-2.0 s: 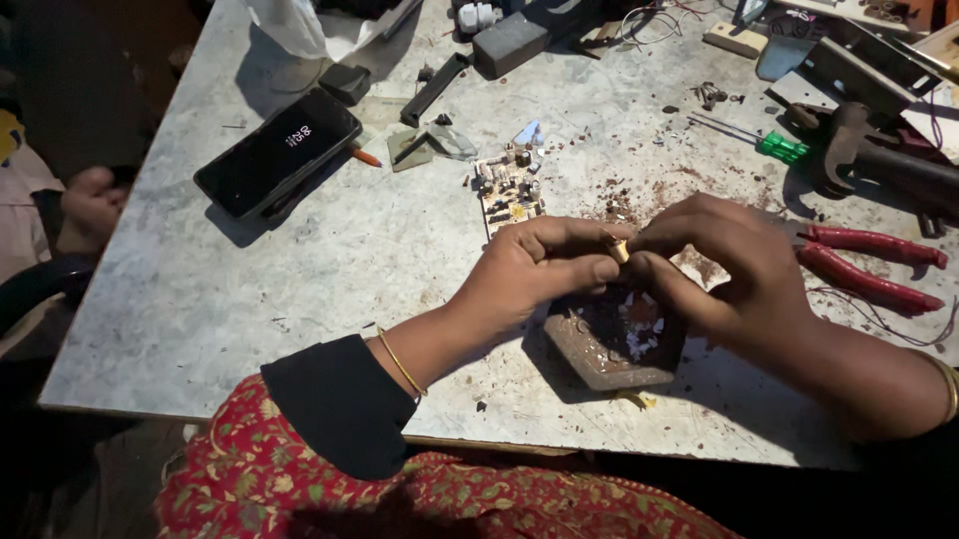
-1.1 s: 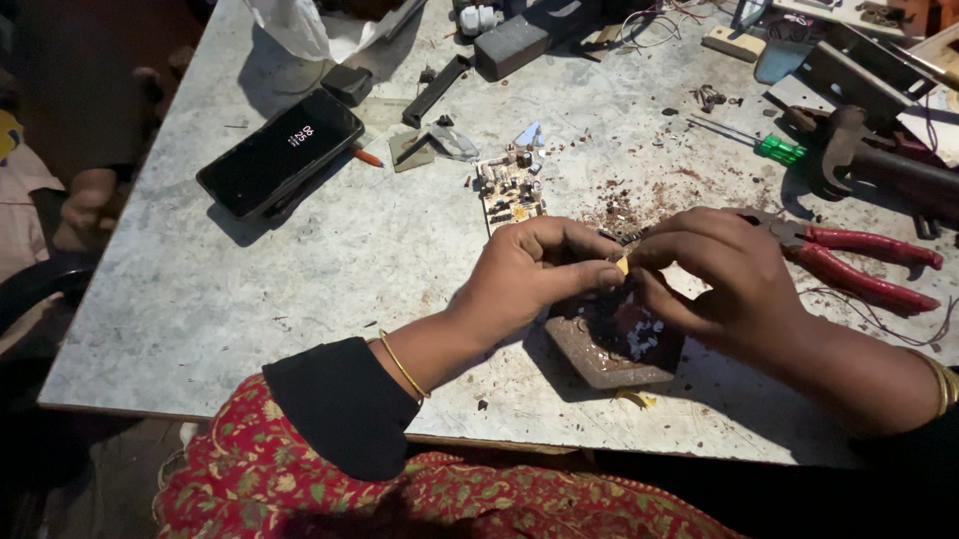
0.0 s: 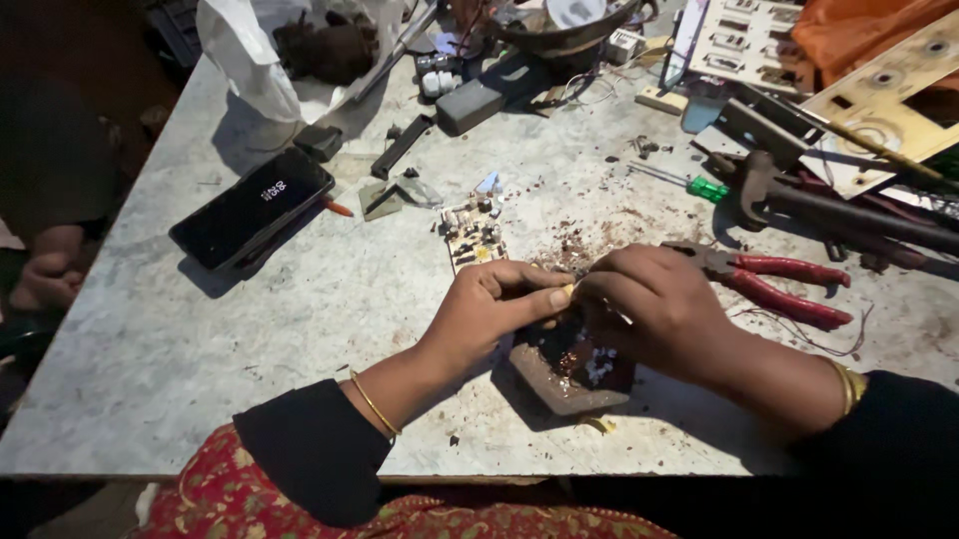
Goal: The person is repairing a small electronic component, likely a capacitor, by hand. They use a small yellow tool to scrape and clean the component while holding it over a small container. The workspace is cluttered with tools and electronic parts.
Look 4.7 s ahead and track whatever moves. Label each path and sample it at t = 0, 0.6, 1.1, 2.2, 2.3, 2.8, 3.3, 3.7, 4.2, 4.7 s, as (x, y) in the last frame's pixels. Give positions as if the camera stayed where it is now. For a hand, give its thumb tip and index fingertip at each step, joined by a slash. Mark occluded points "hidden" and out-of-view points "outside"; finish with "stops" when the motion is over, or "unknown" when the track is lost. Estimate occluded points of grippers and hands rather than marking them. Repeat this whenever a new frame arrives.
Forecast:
small yellow coil component: (569, 289) (569, 282) (576, 291) (567, 289) (570, 294) (571, 300) (572, 300) (574, 300) (580, 305) (572, 292)
left hand: (556, 298)/(570, 286) (553, 293)/(570, 274) (557, 299)/(571, 276) (559, 303)/(565, 279) (564, 311)/(566, 286) (565, 317)/(566, 295) (557, 311)/(561, 289) (559, 315)/(569, 291) (566, 322)/(575, 298) (564, 307)/(571, 279)

